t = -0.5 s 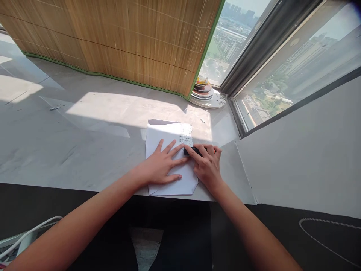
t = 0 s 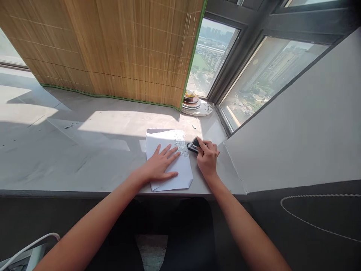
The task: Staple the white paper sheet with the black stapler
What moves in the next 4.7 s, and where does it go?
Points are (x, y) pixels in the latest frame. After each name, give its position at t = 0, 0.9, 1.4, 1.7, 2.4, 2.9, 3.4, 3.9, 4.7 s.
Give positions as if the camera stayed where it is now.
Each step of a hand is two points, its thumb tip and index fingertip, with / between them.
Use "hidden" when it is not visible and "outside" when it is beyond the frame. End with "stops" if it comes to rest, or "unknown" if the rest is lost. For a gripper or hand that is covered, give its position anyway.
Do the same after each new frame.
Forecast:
black stapler: (194, 146) (207, 145) (168, 143) (184, 146) (123, 149) stops
white paper sheet: (168, 160) (174, 172) (174, 172) (174, 172) (174, 172) (189, 167) (145, 161) (129, 158) (129, 158)
left hand: (178, 174)/(182, 154) (107, 148)/(103, 139) (108, 147)/(104, 139) (108, 147)/(105, 138) (109, 147)/(105, 138) (109, 148)/(105, 139) (108, 149)/(105, 140) (102, 152)/(104, 141) (101, 152)/(105, 141)
right hand: (201, 147)/(196, 138) (204, 145)/(206, 143) (170, 151)/(170, 143) (182, 151)/(184, 145) (216, 150)/(214, 154) (189, 133)/(187, 125) (147, 128)/(145, 121) (158, 128)/(154, 127) (155, 144)/(155, 144)

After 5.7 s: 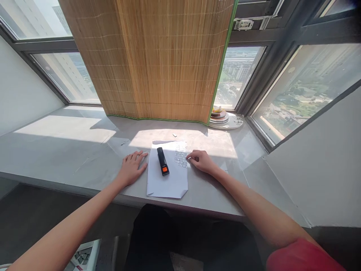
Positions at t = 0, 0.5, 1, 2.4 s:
white paper sheet: (168, 169) (168, 169) (167, 171) (192, 176)
right hand: (191, 159)/(186, 160) (185, 162)/(180, 160) (180, 178)/(171, 168) (207, 188)/(195, 172)

